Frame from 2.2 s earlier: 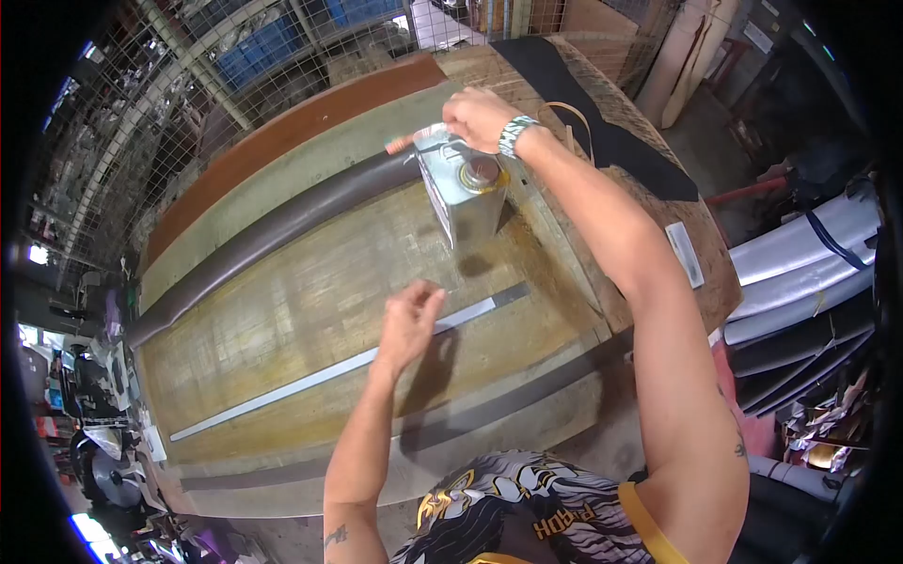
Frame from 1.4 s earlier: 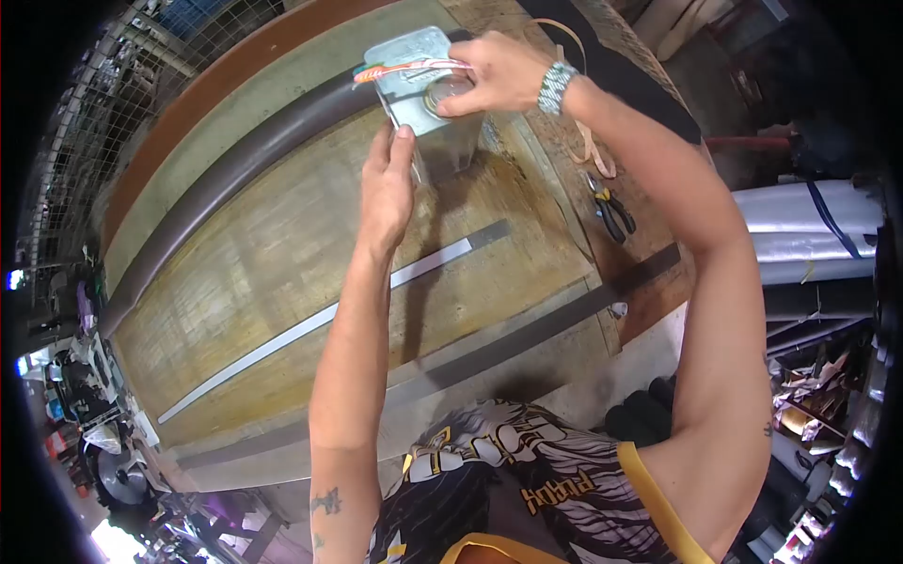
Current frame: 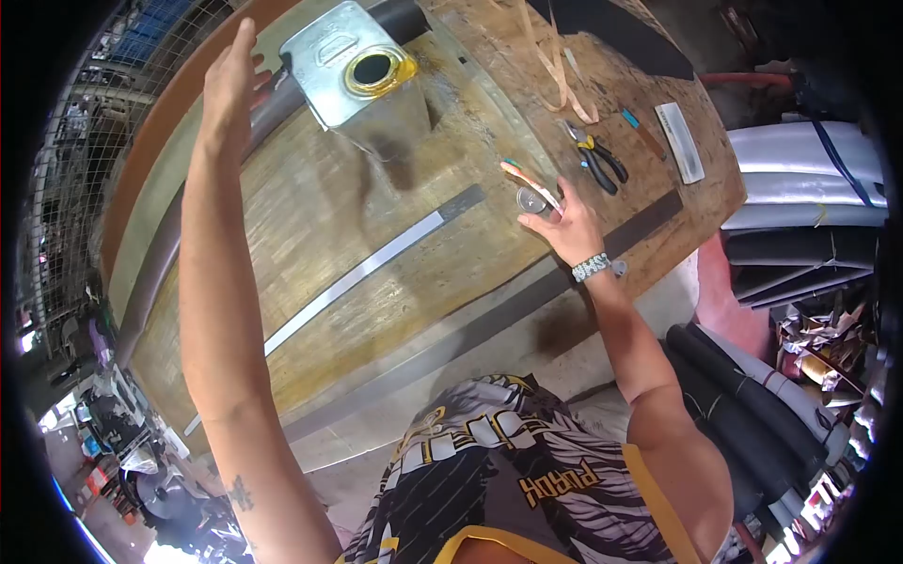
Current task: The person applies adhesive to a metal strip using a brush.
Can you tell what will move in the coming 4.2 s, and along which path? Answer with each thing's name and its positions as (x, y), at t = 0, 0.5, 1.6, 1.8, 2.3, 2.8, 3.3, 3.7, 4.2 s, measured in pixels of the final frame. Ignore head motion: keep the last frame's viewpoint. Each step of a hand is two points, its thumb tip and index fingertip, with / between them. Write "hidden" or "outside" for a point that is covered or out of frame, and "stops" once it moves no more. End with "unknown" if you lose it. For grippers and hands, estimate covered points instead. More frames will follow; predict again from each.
rectangular metal adhesive can: (357, 85) (357, 85) (206, 250) (188, 296) (208, 307) (238, 263) (254, 258) stops
orange and pink toothbrush: (532, 186) outside (136, 211) (138, 245) (182, 296) (219, 217) (370, 282) (353, 284) (330, 263)
left hand: (247, 20)/(250, 42) (369, 153)/(436, 170) (200, 265)/(249, 225) (169, 289)/(215, 267) (179, 283)/(204, 269) (235, 248)/(200, 249) (270, 237)/(212, 256) (277, 231)/(208, 252) (289, 232)/(214, 253)
right hand: (524, 217)/(559, 189) outside/(409, 0) (164, 257)/(161, 231) (166, 286)/(166, 259) (207, 340)/(192, 308) (239, 293)/(238, 240) (394, 291)/(406, 285) (388, 297)/(384, 288) (344, 273)/(348, 266)

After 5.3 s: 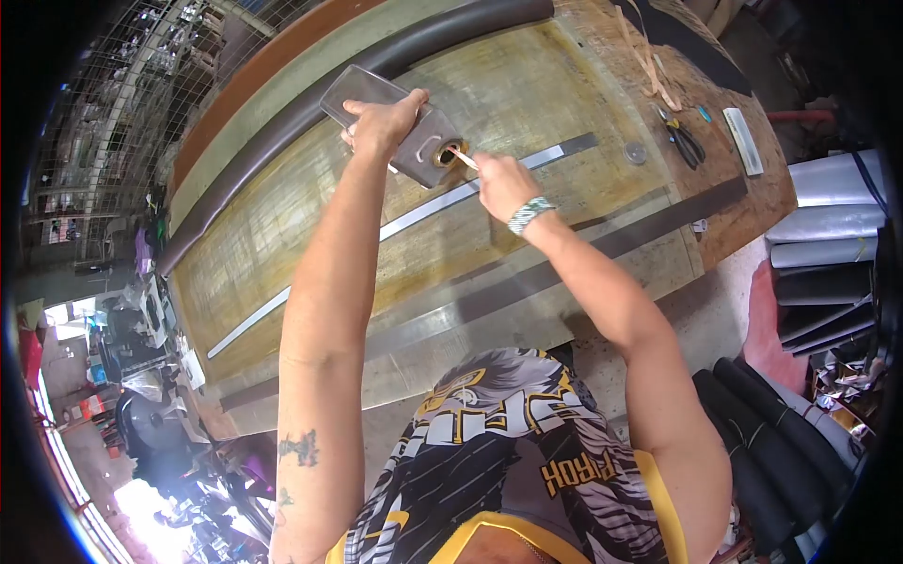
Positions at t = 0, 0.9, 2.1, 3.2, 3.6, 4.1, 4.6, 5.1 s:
rectangular metal adhesive can: (394, 125) (379, 122) (344, 105) (350, 114) stops
orange and pink toothbrush: (467, 159) (472, 160) outside (566, 167) (542, 174) (542, 170) (503, 188) (469, 203)
left hand: (428, 97)/(341, 112) (389, 80)/(350, 109) (291, 100)/(335, 120) (370, 242)/(365, 232) stops
right hand: (483, 171)/(480, 167) (493, 172)/(489, 170) outside (577, 186)/(574, 175) (554, 193)/(550, 182) (555, 188)/(551, 171) (515, 205)/(511, 191) (481, 223)/(478, 207)

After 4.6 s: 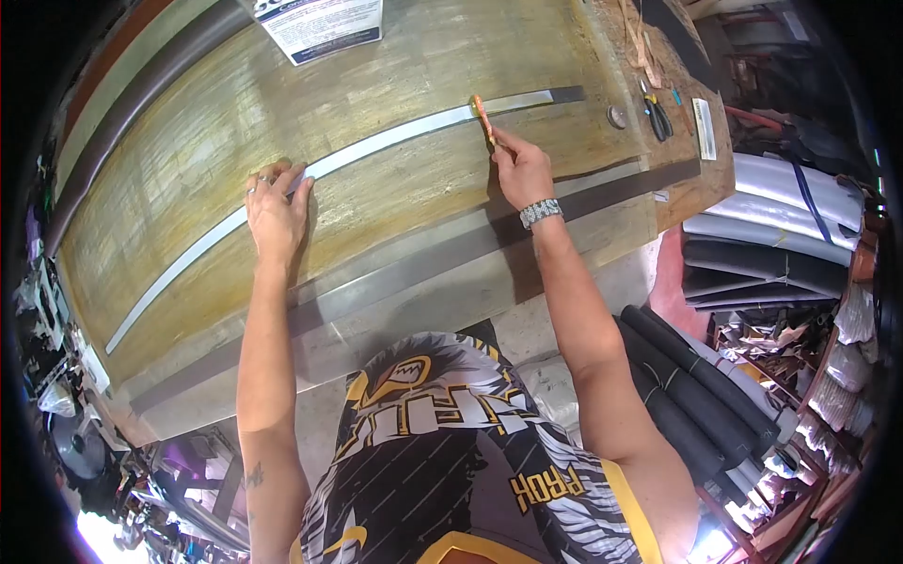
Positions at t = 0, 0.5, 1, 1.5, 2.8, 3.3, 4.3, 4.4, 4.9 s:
orange and pink toothbrush: (487, 125) (445, 136) (408, 150) (356, 169) (569, 114) (563, 110) (504, 123) (498, 123) (457, 134)
left hand: (308, 181)/(300, 168) (307, 182)/(299, 167) (303, 185)/(296, 171) (264, 209)/(259, 198) (251, 216)/(246, 202) stops
right hand: (499, 147)/(495, 130) (459, 162)/(455, 143) (427, 179)/(417, 158) (378, 198)/(365, 179) (584, 135)/(575, 116) (582, 130)/(574, 113) (523, 143)/(514, 130) (517, 144)/(508, 130) (476, 158)/(469, 139)

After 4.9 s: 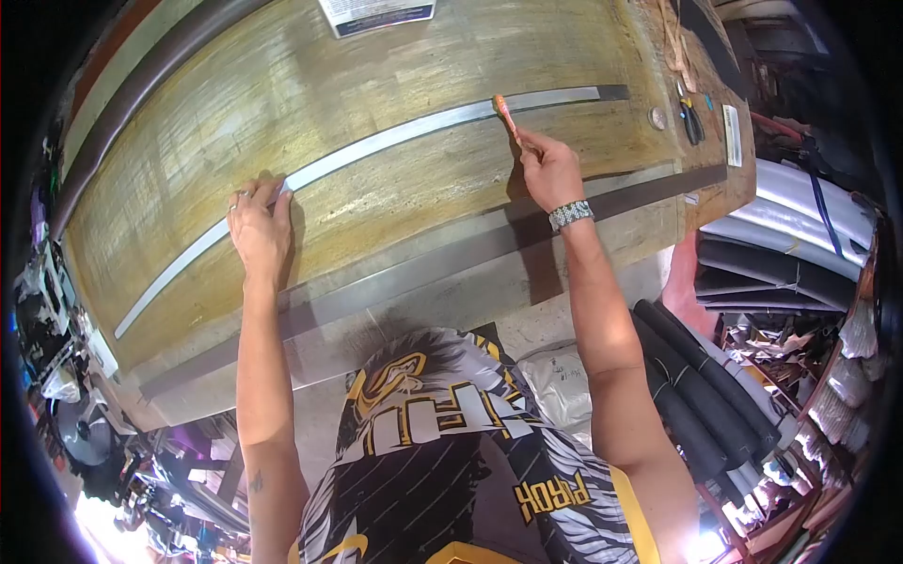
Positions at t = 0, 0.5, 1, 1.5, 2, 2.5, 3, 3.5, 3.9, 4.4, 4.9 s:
orange and pink toothbrush: (509, 123) (449, 138) (381, 162) (328, 188) (354, 168) (305, 194) (285, 203) (288, 200) (336, 175) (342, 171) (608, 109)
left hand: (284, 194)/(278, 180) (284, 194)/(277, 179) (282, 196)/(276, 181) (258, 211)/(251, 198) (257, 210)/(251, 197) (231, 227)/(224, 216) (218, 238)/(211, 226) stops
right hand: (528, 149)/(521, 129) (470, 160)/(459, 145) (403, 185)/(392, 171) (350, 210)/(336, 195) (372, 195)/(361, 175) (323, 215)/(312, 201) (304, 224)/(290, 208) (305, 222)/(292, 207) (357, 205)/(348, 185) (361, 200)/(351, 179) (615, 130)/(613, 113)

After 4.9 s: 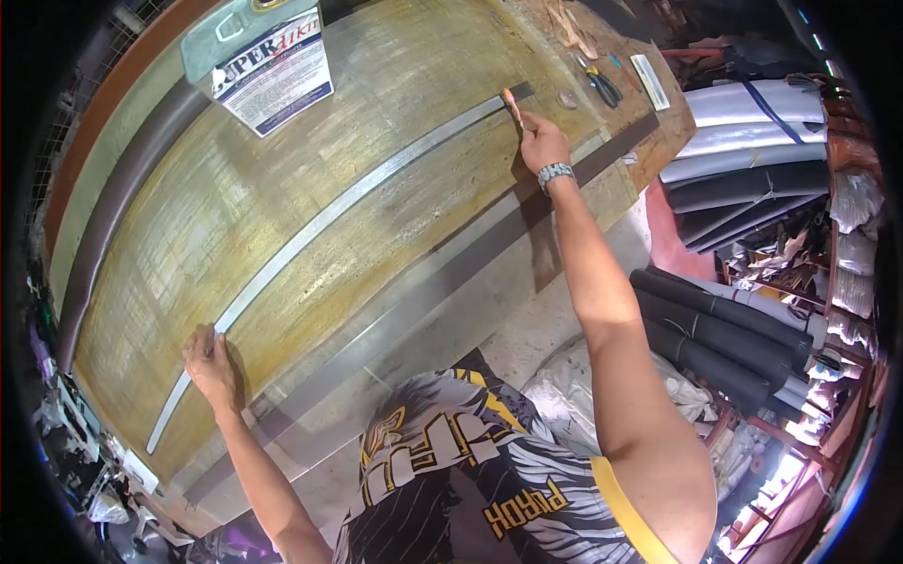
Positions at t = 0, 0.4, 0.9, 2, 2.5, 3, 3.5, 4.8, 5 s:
orange and pink toothbrush: (515, 111) (489, 123) (491, 116) (452, 144) (367, 197) (429, 146) (484, 125) (287, 267) (264, 292)
right hand: (528, 128)/(521, 113) (512, 133)/(501, 120) (498, 135)/(487, 123) (467, 162)/(460, 146) (389, 212)/(377, 201) (434, 167)/(434, 157) (506, 139)/(493, 126) (308, 287)/(298, 272) (284, 311)/(272, 296)

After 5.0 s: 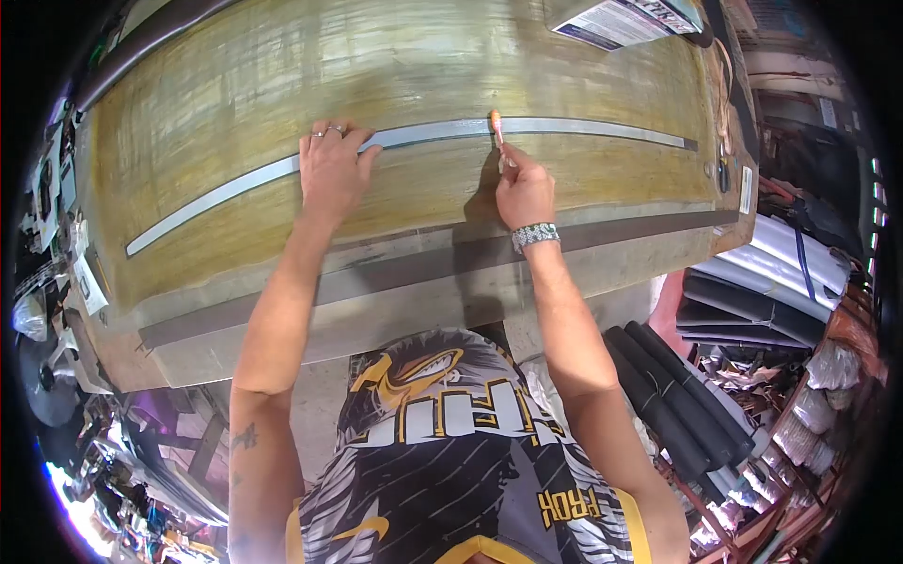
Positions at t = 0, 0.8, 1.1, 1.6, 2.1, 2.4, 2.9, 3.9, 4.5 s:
rectangular metal adhesive can: (628, 20) (628, 20) (628, 20) (628, 20) (628, 20) (628, 20) (628, 20) (634, 11) outside
orange and pink toothbrush: (499, 138) (458, 146) (456, 144) (427, 148) (468, 139) (354, 182) (744, 128) (734, 115) (631, 30)
left hand: (375, 147)/(369, 132) (318, 162)/(313, 148) (318, 162)/(313, 147) (309, 167)/(305, 150) (286, 173)/(281, 158) (282, 175)/(280, 160) (492, 56)/(469, 24) (602, 10)/outside (569, 9)/outside
right hand: (509, 167)/(504, 147) (461, 179)/(460, 157) (465, 177)/(461, 153) (441, 176)/(431, 152) (476, 173)/(468, 150) (375, 200)/(359, 184) (735, 158)/(745, 130) (752, 156)/(752, 135) (639, 60)/(632, 51)

